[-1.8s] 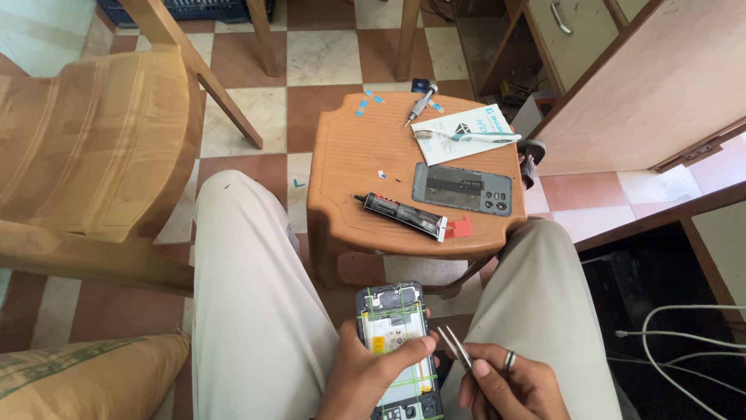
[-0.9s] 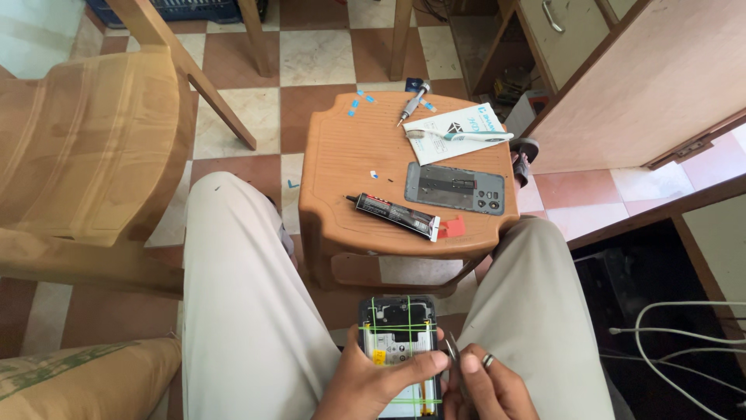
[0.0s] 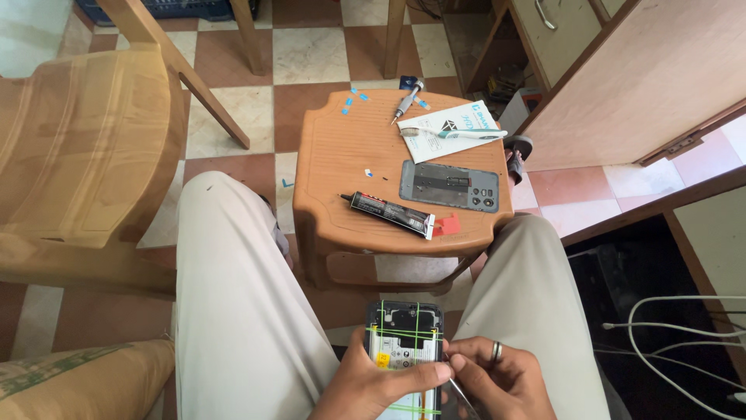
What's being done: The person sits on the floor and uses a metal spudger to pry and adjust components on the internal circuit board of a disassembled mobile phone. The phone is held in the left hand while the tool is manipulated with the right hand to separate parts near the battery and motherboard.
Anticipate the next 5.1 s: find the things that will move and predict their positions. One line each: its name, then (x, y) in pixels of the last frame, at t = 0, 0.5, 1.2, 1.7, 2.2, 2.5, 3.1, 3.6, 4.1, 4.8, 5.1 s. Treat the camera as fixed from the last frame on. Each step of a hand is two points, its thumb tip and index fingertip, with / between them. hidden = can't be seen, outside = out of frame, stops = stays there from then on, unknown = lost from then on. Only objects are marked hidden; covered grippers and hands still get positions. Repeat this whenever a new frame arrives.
opened phone with green rubber bands: (403, 371) (411, 375) (388, 353) (388, 356) (387, 353) (388, 352) (385, 354) (381, 352) (388, 358) stops
metal tweezers: (459, 391) (460, 391) (452, 352) (434, 356) (425, 351) (421, 346) (424, 345) (421, 350) (420, 348) (439, 349) (444, 350)
left hand: (444, 372)/(438, 346) (451, 375)/(439, 342) (417, 338)/(410, 325) (413, 353)/(409, 320) (410, 342)/(386, 313) (411, 344)/(387, 319) (412, 343)/(404, 320) (396, 316)/(403, 313) (405, 333)/(378, 337) (410, 328)/(386, 319) (400, 310)/(382, 322)
right hand: (459, 361)/(442, 352) (463, 349)/(458, 360) (456, 379)/(454, 349) (451, 390)/(449, 366) (441, 376)/(447, 361) (432, 377)/(432, 356) (441, 368)/(436, 339) (444, 374)/(436, 352) (443, 380)/(431, 349) (447, 358)/(444, 335) (455, 363)/(456, 340)

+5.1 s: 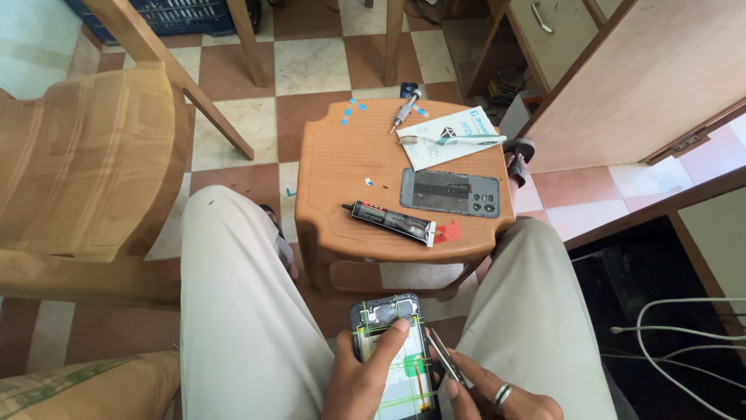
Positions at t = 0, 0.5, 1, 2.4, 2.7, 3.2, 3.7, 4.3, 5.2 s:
opened phone with green rubber bands: (392, 364) (395, 368) (389, 360) (401, 366) (397, 367) (410, 384) (408, 387) (405, 391) (395, 370)
metal tweezers: (446, 359) (441, 361) (438, 371) (439, 348) (442, 354) (485, 355) (477, 362) (479, 373) (441, 369)
left hand: (400, 320)/(384, 332) (408, 322)/(385, 341) (400, 311)/(386, 332) (416, 327)/(389, 345) (414, 333)/(394, 336) (417, 336)/(413, 323) (418, 337)/(410, 335) (423, 356)/(410, 343) (405, 343)/(386, 318)
right hand: (458, 373)/(458, 349) (459, 381)/(456, 354) (456, 388)/(455, 369) (451, 369)/(449, 349) (449, 372)/(448, 349) (456, 386)/(465, 336) (439, 394)/(448, 350) (436, 387)/(454, 362) (461, 394)/(451, 366)

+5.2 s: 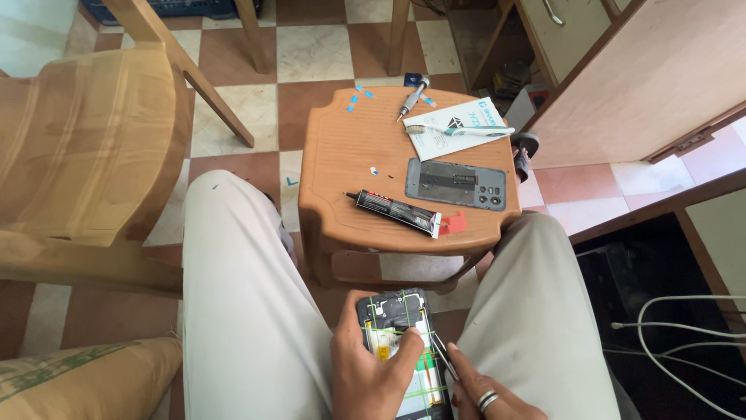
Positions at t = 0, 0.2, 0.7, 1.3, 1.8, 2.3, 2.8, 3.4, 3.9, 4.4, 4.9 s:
opened phone with green rubber bands: (402, 357) (403, 360) (411, 365) (410, 366) (411, 373) (413, 370) (404, 368) (404, 371) (402, 374) (407, 370) (406, 367)
metal tweezers: (445, 358) (443, 355) (447, 352) (480, 351) (487, 359) (503, 359) (462, 345) (456, 349) (457, 354) (463, 357) (466, 355)
left hand: (412, 331)/(394, 306) (417, 329)/(398, 309) (427, 336)/(407, 315) (424, 341)/(405, 316) (429, 339)/(412, 322) (435, 341)/(412, 318) (425, 337)/(407, 310) (423, 337)/(406, 318) (423, 341)/(401, 316) (429, 344)/(412, 316) (426, 341)/(407, 311)
right hand: (464, 382)/(455, 355) (465, 395)/(450, 363) (464, 376)/(454, 346) (464, 363)/(476, 323) (444, 373)/(454, 348) (463, 371)/(474, 333) (475, 369)/(472, 338) (479, 373)/(466, 343) (478, 369)/(480, 358) (465, 364)/(480, 361) (489, 364)/(485, 359)

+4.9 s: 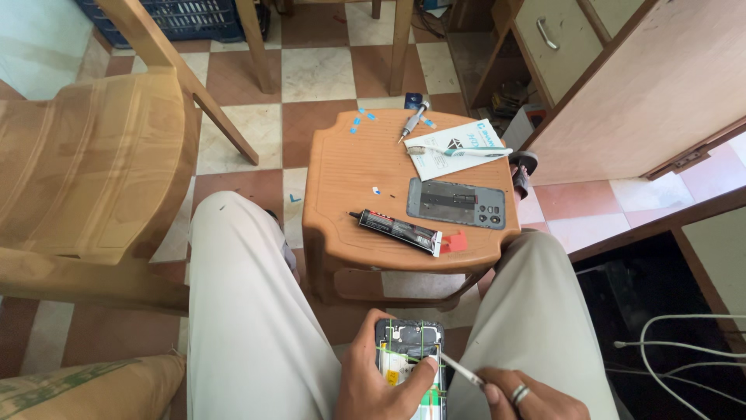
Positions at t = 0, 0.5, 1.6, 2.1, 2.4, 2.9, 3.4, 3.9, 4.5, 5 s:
metal tweezers: (469, 375) (469, 374) (474, 381) (472, 382) (470, 382) (471, 384) (475, 383) (473, 383) (468, 380) (477, 387)
left hand: (428, 361)/(409, 331) (424, 356)/(406, 336) (441, 368)/(412, 350) (438, 370)/(415, 358) (438, 368)/(415, 357) (435, 369)/(415, 351) (434, 368)/(417, 348) (433, 363)/(413, 350) (430, 363)/(409, 352) (429, 365)/(413, 346)
right hand: (492, 385)/(488, 379) (483, 389)/(491, 379) (488, 380)/(489, 391) (488, 390)/(481, 392) (487, 415)/(473, 384) (488, 398)/(481, 391) (486, 395)/(484, 390) (474, 390)/(482, 377) (479, 394)/(483, 390) (476, 407)/(484, 385)

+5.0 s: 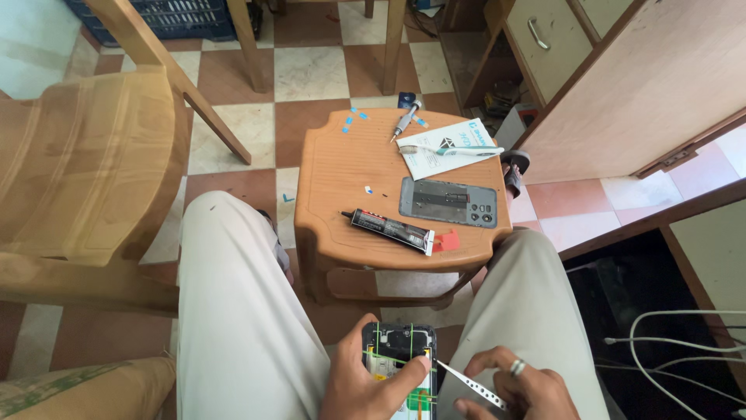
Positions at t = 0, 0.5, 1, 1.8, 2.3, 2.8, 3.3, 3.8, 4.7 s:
left hand: (422, 364)/(407, 345) (424, 367)/(408, 355) (427, 371)/(406, 359) (432, 373)/(409, 361) (428, 371)/(400, 329) (428, 371)/(401, 332) (427, 372)/(407, 351) (431, 373)/(410, 350) (428, 376)/(414, 350)
right hand: (471, 405)/(479, 383) (469, 375)/(477, 368) (476, 382)/(480, 368) (477, 376)/(493, 374) (481, 392)/(492, 387) (471, 384)/(484, 381) (479, 399)/(490, 369) (479, 369)/(489, 371) (466, 384)/(476, 358)

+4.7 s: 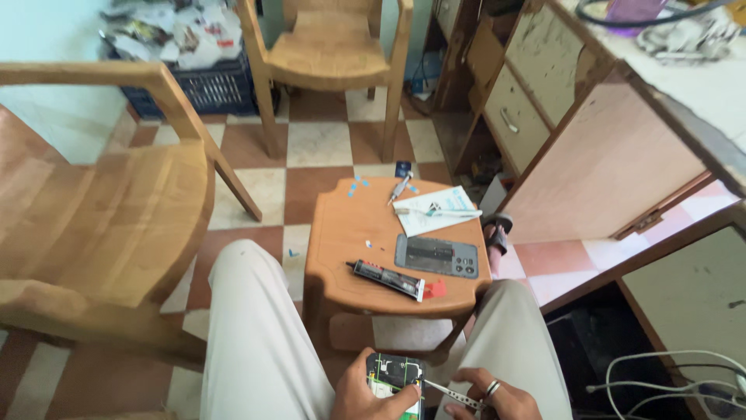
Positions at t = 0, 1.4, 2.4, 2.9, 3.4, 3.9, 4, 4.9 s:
opened phone with green rubber bands: (392, 407) (398, 393) (389, 340) (386, 343) (382, 352) stops
metal tweezers: (456, 396) (455, 362) (443, 312) (444, 311) (438, 315) (441, 321) stops
left hand: (412, 388)/(401, 368) (421, 365)/(409, 342) (399, 319)/(390, 285) (396, 323)/(392, 297) (412, 347)/(395, 312) (409, 349)/(394, 316) (409, 340)/(395, 318) (403, 347)/(393, 320)
right hand: (448, 402)/(457, 378) (466, 373)/(469, 368) (440, 317)/(454, 319) (440, 326)/(454, 307) (449, 312)/(453, 310) (440, 328)/(455, 319) (443, 326)/(458, 321) (443, 327)/(440, 301)

